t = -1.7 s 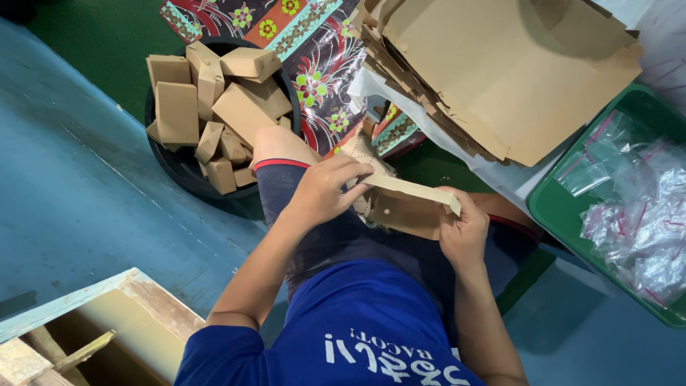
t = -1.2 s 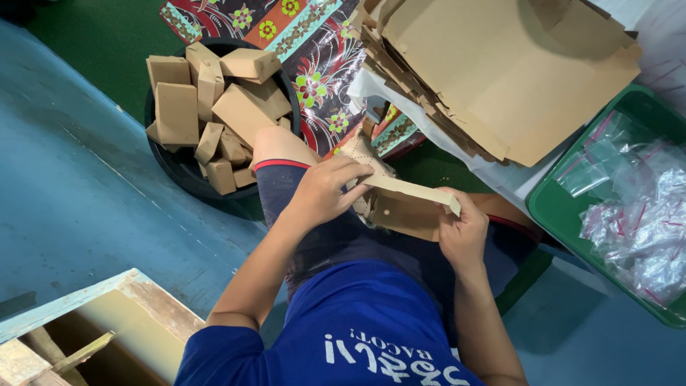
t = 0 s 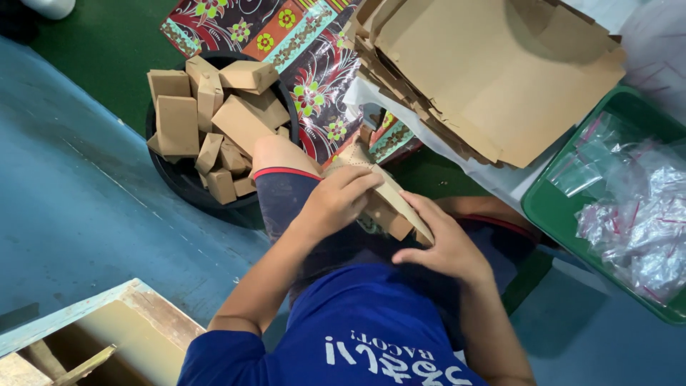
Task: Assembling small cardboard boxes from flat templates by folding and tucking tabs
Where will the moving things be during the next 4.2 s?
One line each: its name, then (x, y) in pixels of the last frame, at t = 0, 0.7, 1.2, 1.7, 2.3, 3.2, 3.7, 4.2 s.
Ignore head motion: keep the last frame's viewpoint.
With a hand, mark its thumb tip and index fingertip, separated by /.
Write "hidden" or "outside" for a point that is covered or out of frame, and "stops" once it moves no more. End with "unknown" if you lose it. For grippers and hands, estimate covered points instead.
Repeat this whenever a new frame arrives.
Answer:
left hand: (369, 186)/(383, 179) (389, 200)/(397, 195) (395, 211)/(404, 203) (399, 213)/(405, 207) (397, 212)/(406, 211) (397, 210)/(409, 209) (414, 171)/(419, 167) (413, 166)/(419, 167)
right hand: (390, 264)/(398, 190) (415, 222)/(411, 197) (411, 215)/(410, 194) (401, 215)/(404, 211) (405, 212)/(406, 214) (406, 212)/(404, 210) (437, 171)/(433, 165) (434, 172)/(423, 168)

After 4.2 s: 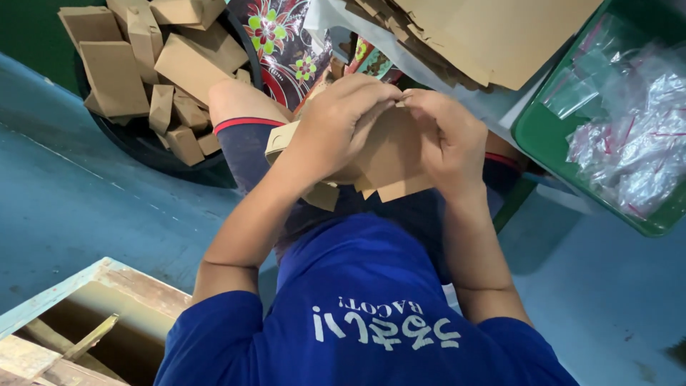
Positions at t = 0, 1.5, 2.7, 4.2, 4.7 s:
small brown cardboard box: (375, 152) (393, 138) (369, 137) stops
left hand: (393, 98)/(400, 98) (343, 110)/(355, 105) (362, 110)/(368, 112) (361, 138)/(364, 127) (360, 142)/(361, 136)
right hand: (417, 103)/(405, 99) (463, 110)/(448, 116) (381, 136)/(402, 104) (378, 134)/(389, 117) (363, 149)/(365, 110)

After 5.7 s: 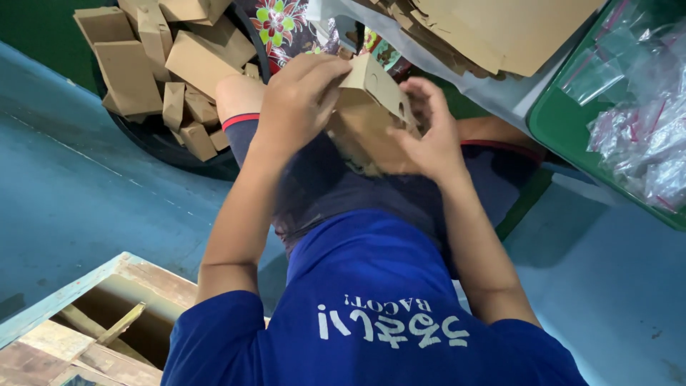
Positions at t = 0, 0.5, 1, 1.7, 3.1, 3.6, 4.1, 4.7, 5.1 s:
small brown cardboard box: (368, 118) (360, 136) (364, 143) (385, 99) outside stops
brown cardboard box with white label: (203, 64) (203, 64) (203, 64) (203, 64) (203, 64) (203, 64) (203, 64) (172, 57) (111, 56)
left hand: (339, 77)/(345, 67) (360, 81)/(373, 79) (362, 86)/(372, 91) (313, 63)/(313, 49) unknown
right hand: (388, 128)/(408, 81) (389, 115)/(391, 99) (403, 107)/(399, 111) (469, 86)/(462, 87) (485, 68)/(519, 45) (382, 172)/(382, 139) (376, 163)/(383, 112) (373, 163)/(380, 110) (303, 122)/(304, 90)

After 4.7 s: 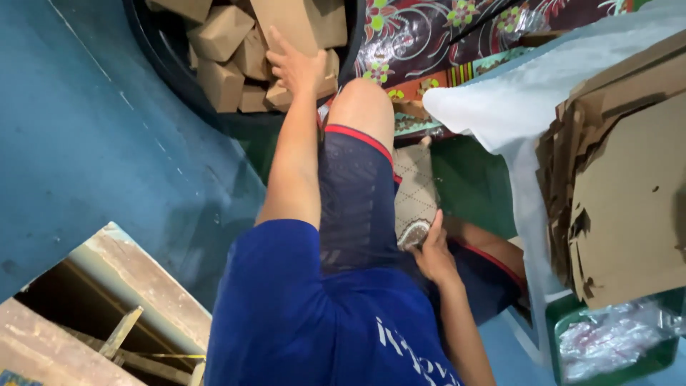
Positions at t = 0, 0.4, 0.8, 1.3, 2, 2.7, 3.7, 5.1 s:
brown cardboard box with white label: (287, 24) (315, 88) (493, 324) (488, 359) (536, 361) outside outside outside
left hand: (321, 52)/(268, 28) (297, 113)/(300, 75) (399, 303)/(468, 258) (417, 347)/(489, 329) (479, 281)/(505, 252) (501, 313)/(529, 309) (511, 336)/(513, 320) (541, 338)/(525, 332)
right hand: (409, 249)/(442, 211) (408, 219)/(423, 188) (520, 274)/(492, 213) (483, 303)/(492, 264) (482, 322)/(541, 310) (526, 326)/(522, 332) (518, 342)/(514, 341) (533, 348)/(523, 335)

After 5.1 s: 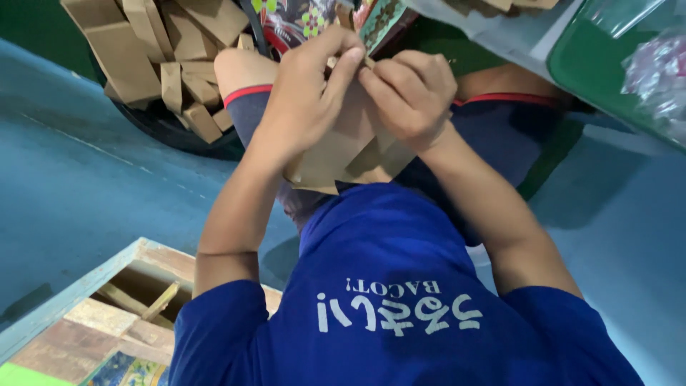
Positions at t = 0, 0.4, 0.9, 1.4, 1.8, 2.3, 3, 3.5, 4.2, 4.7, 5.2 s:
brown cardboard box with white label: (348, 139) (355, 129) (385, 72) (366, 111) (365, 109) (395, 86) (379, 87) (357, 102) (374, 94) (364, 81) (386, 92)
left hand: (356, 49)/(359, 63) (348, 28)/(356, 31) (287, 77)/(306, 44) (381, 98)/(385, 77) (374, 69)/(379, 69) (328, 69)/(338, 47) (347, 52)/(358, 49) (345, 75)/(351, 79) (348, 91)/(349, 61) (367, 132)/(327, 75) (305, 62)/(325, 38)
right hand: (369, 70)/(361, 69) (362, 67)/(361, 71) (463, 40)/(505, 25) (401, 92)/(388, 71) (401, 97)/(387, 76) (489, 62)/(471, 57) (381, 102)/(388, 8) (380, 87)/(399, 81) (416, 92)/(381, 59) (385, 69)/(371, 73) (456, 37)/(452, 25)

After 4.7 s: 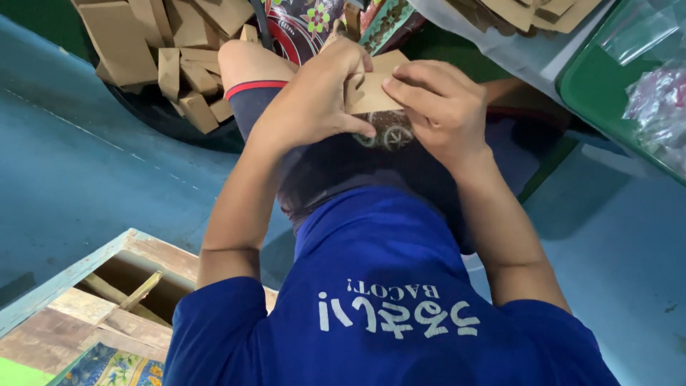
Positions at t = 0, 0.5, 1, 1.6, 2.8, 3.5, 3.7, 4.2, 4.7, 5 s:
brown cardboard box with white label: (377, 91) (397, 103) (408, 100) (394, 105) (408, 86) (397, 102) (400, 100) (427, 102) outside outside
left hand: (374, 140)/(341, 81) (317, 66)/(341, 44) (304, 75)/(333, 44) (384, 107)/(387, 78) (352, 70)/(367, 49) (356, 102)/(328, 99) (349, 76)/(350, 38) (366, 32)/(290, 31) unknown
right hand: (401, 82)/(386, 84) (471, 55)/(469, 43) (481, 56)/(481, 53) (411, 104)/(389, 78) (474, 78)/(458, 62) (480, 116)/(452, 68) (462, 94)/(456, 85) (560, 61)/(556, 44) outside outside

